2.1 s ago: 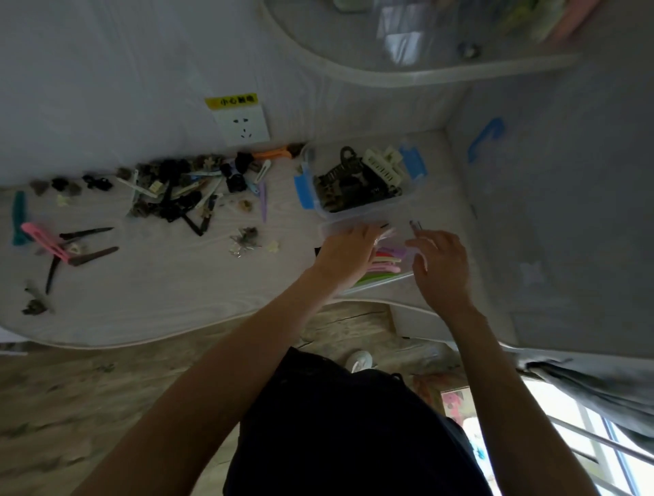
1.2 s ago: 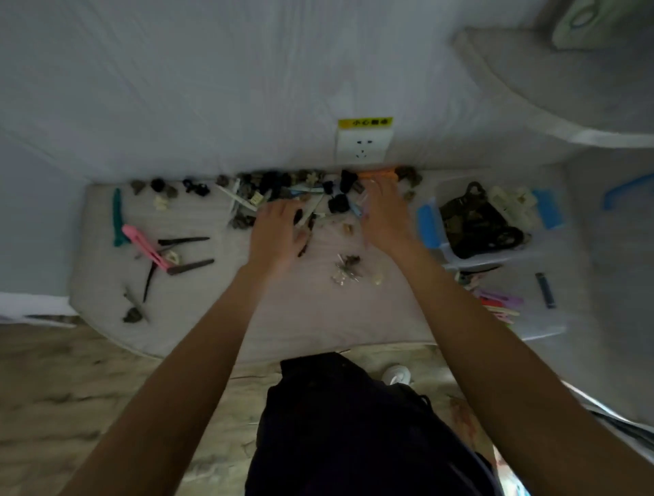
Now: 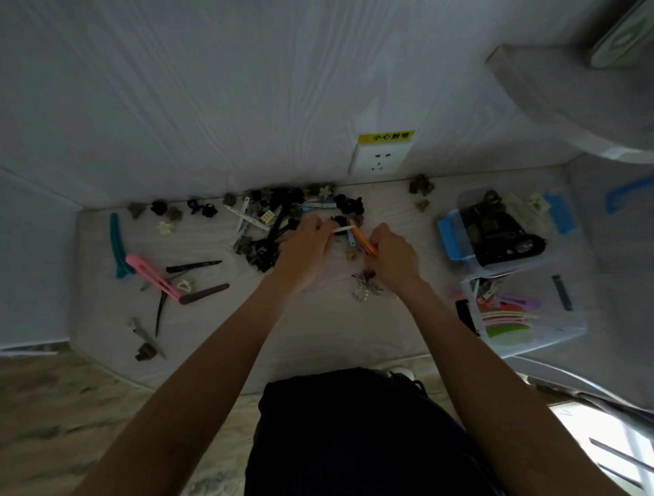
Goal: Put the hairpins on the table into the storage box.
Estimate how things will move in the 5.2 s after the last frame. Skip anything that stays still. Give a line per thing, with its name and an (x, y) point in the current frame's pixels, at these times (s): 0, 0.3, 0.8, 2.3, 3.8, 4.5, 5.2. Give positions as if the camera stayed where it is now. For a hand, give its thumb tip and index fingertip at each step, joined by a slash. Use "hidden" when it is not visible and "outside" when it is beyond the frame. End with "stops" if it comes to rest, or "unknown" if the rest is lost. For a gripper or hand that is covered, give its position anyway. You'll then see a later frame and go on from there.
orange hair clip: (362, 238) (380, 221) (369, 225) hidden hidden hidden (509, 311)
slim white hair clips: (342, 229) (348, 235) (322, 254) (493, 305) (494, 285) stops
pastel blue hair clips: hidden hidden hidden hidden (333, 232) (331, 233) (478, 257)
left hand: (331, 236)/(332, 224) (326, 254)/(327, 233) (318, 259)/(314, 244) (483, 307)/(493, 296) (308, 255)/(308, 249) (311, 241)/(305, 248) (470, 267)/(458, 282)
right hand: (365, 250)/(376, 243) (379, 231)/(386, 232) (373, 239)/(384, 232) (532, 312)/(515, 303) (342, 212)/(342, 214) (347, 220)/(344, 198) (546, 301)/(542, 293)

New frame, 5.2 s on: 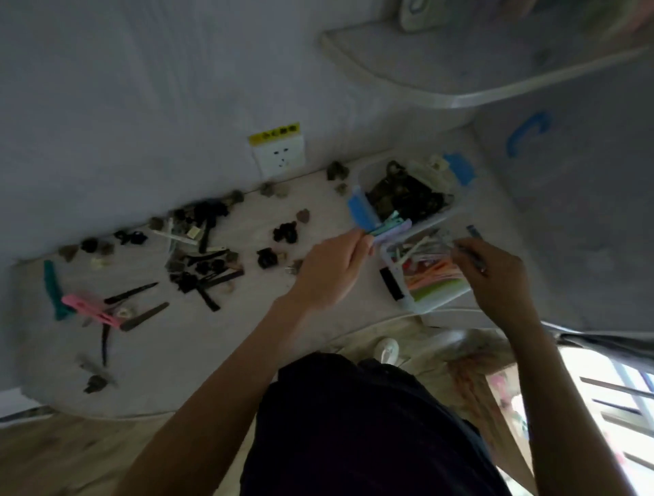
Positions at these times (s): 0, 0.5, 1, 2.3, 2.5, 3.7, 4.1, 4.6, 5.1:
pastel blue hair clips: (389, 226) (438, 252) (442, 252) (442, 252) (442, 252) (442, 252) (442, 252) hidden hidden
bunch of black and white clips: hidden hidden hidden hidden (216, 252) (199, 239) (185, 236) (370, 236) (442, 249)
bunch of dark slim clips: (220, 278) (220, 278) (220, 278) (228, 257) (231, 256) (227, 242) (250, 229) (453, 254) (444, 264)
left hand: (367, 235)/(366, 252) (439, 260)/(428, 245) (263, 292)/(264, 273) (177, 240)/(180, 243) (205, 261)/(202, 246) (185, 239)/(181, 229) (177, 244)/(174, 243) (376, 247)/(366, 248) (440, 265)/(435, 237)
right hand: (455, 253)/(453, 246) (480, 265)/(474, 258) (344, 280)/(333, 271) (243, 257)/(241, 251) (252, 262)/(246, 253) (249, 253)/(244, 242) (257, 235)/(266, 237) (455, 264)/(456, 265) (476, 269)/(470, 262)

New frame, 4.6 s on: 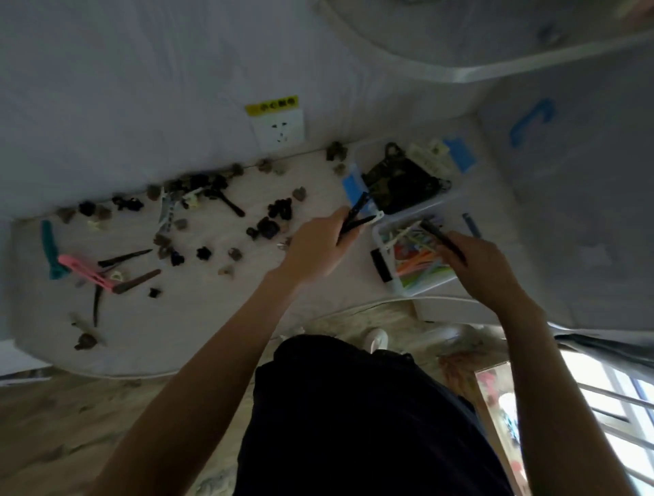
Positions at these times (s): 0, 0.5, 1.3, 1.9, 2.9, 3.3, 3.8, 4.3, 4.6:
large pink hair clip: (86, 272) (86, 272) (86, 272) (86, 272) (101, 262) (102, 241) (73, 317) (110, 305) (113, 309)
long beige hair clip: (87, 329) (87, 329) (87, 329) (87, 329) (87, 329) (87, 329) (87, 329) (118, 303) hidden
flat black hair clip: (231, 204) (231, 204) (237, 201) (254, 221) (198, 228) (169, 241) (173, 275) (161, 260) (154, 261)
bunch of black and white clips: (358, 214) (431, 233) (431, 232) (431, 232) hidden hidden hidden hidden hidden
bunch of dark slim clips: (439, 237) (431, 248) (422, 248) (422, 248) hidden hidden hidden hidden hidden
left hand: (359, 223)/(350, 224) (425, 246)/(423, 219) (164, 224)/(144, 212) (168, 207)/(167, 203) (104, 265)/(101, 256) (93, 245)/(83, 244) (68, 333)/(64, 308) (109, 308)/(102, 303) (104, 310)/(101, 309)
right hand: (439, 246)/(441, 248) (461, 254)/(456, 246) (229, 212)/(226, 204) (239, 217)/(232, 210) (193, 222)/(179, 217) (127, 237)/(132, 228) (144, 269)/(144, 263) (122, 270)/(126, 252) (124, 262)/(132, 254)

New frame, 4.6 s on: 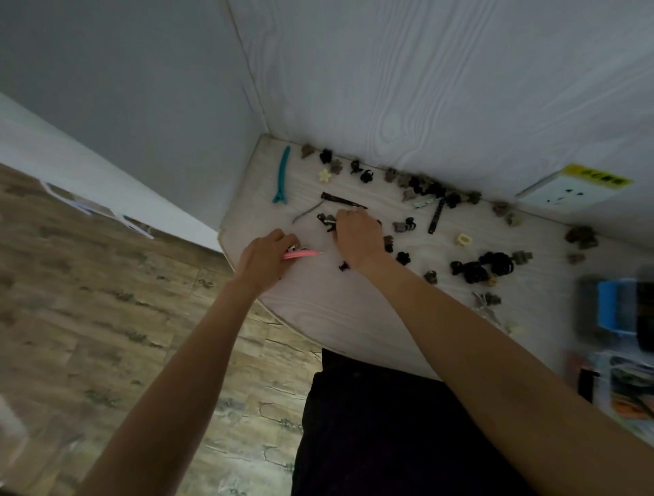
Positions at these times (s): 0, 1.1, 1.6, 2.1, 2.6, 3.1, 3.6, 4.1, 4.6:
large pink hair clip: (298, 254) (630, 395) (651, 409) (634, 408) stops
long teal hair clip: (282, 175) (282, 175) (282, 175) (282, 175) (282, 175) (282, 175) (282, 175) (315, 184) (377, 205)
long black hair clip: (343, 200) (343, 200) (343, 200) (343, 200) (343, 200) (356, 204) (310, 181) (338, 197) (368, 214)
slim gray hair clip: (308, 212) (308, 212) (308, 212) (308, 212) (308, 212) (349, 207) hidden hidden hidden
flat black hair clip: (328, 222) (637, 399) hidden hidden hidden hidden hidden hidden hidden
narrow black hair clip: (436, 216) (436, 216) (436, 216) (436, 216) (436, 216) (429, 215) (417, 211) (411, 224) (448, 256)
left hand: (299, 254)/(292, 249) (640, 402)/(628, 381) (642, 419)/outside (503, 342)/(507, 329) (319, 216)/(314, 194) (345, 208)/(346, 205) (306, 187)/(311, 174) (310, 194)/(317, 173) (371, 220)/(375, 203)
right hand: (336, 223)/(341, 218) (634, 413)/(631, 379) outside (596, 398)/(577, 376) (430, 232)/(430, 212) (440, 225)/(437, 207) (430, 231)/(433, 223) (419, 238)/(415, 228) (460, 269)/(455, 254)

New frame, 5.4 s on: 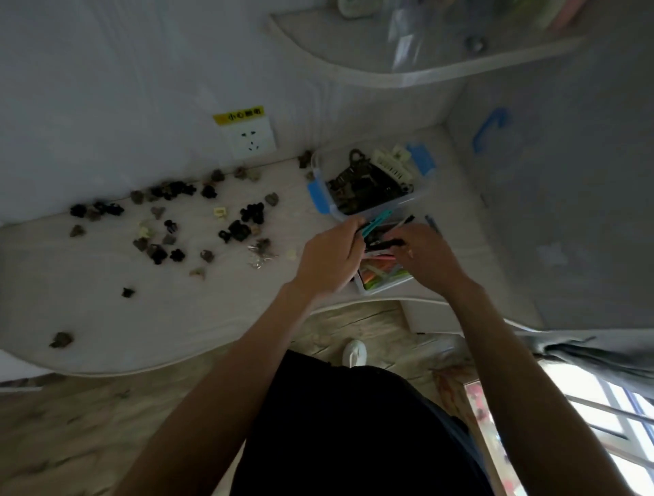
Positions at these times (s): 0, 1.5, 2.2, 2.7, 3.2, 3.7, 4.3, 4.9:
long teal hair clip: (375, 222) (386, 235) stops
silver claw clip: (262, 254) (262, 254) (248, 258) (284, 206) (365, 172) (341, 187) stops
bunch of brown and black claw clips: (157, 252) (157, 252) (157, 252) (157, 252) (157, 252) (157, 252) (162, 250) (179, 239)
left hand: (361, 230)/(364, 218) (262, 264)/(260, 243) (222, 270)/(216, 245) (220, 243)/(223, 239) (333, 161)/(344, 147) (246, 172)/(256, 159) (189, 259)/(152, 228) (241, 240)/(225, 213)
right hand: (397, 245)/(389, 238) (324, 251)/(313, 246) (234, 266)/(244, 246) (258, 210)/(269, 202) (347, 171)/(357, 166) (341, 158)/(345, 164) (256, 246)/(246, 202) (245, 241)/(249, 197)

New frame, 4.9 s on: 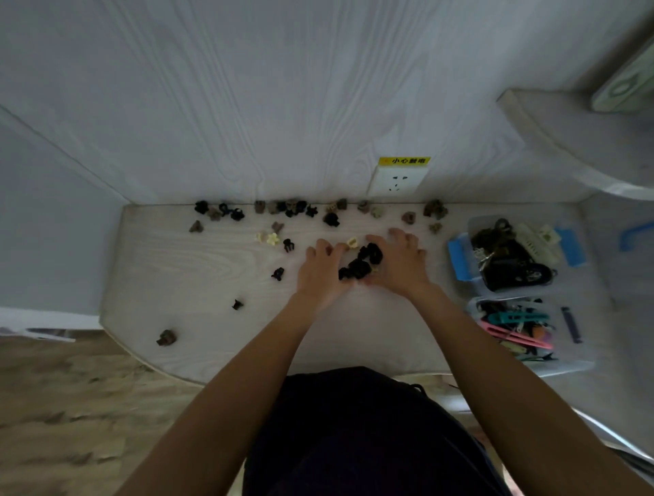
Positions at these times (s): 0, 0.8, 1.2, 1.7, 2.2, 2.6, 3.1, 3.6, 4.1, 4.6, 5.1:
bunch of black claw clips: (363, 262) (398, 258) (535, 260) (569, 257) hidden hidden hidden hidden hidden hidden hidden
bunch of brown and black claw clips: (299, 263) (332, 256) (483, 241) (482, 247) hidden hidden hidden hidden hidden hidden hidden
bunch of small mixed claw clips: hidden hidden hidden hidden hidden hidden hidden (324, 245) (302, 259) (294, 260) (308, 262)
left hand: (357, 278)/(344, 245) (346, 261)/(344, 251) (499, 254)/(493, 235) (488, 251)/(488, 237) (452, 220)/(457, 211) (284, 273)/(262, 255) (243, 288)/(217, 272) (226, 279)/(188, 265) (297, 250)/(289, 233) (289, 270)/(286, 241) (311, 270)/(303, 234)
right hand: (359, 279)/(370, 234) (387, 266)/(392, 246) (520, 262)/(534, 242) (561, 264)/(558, 236) (496, 255)/(481, 243) (396, 234)/(409, 211) (340, 237)/(350, 228) (308, 270)/(333, 226) (306, 278)/(313, 239) (296, 270)/(301, 251) (315, 273)/(317, 258)

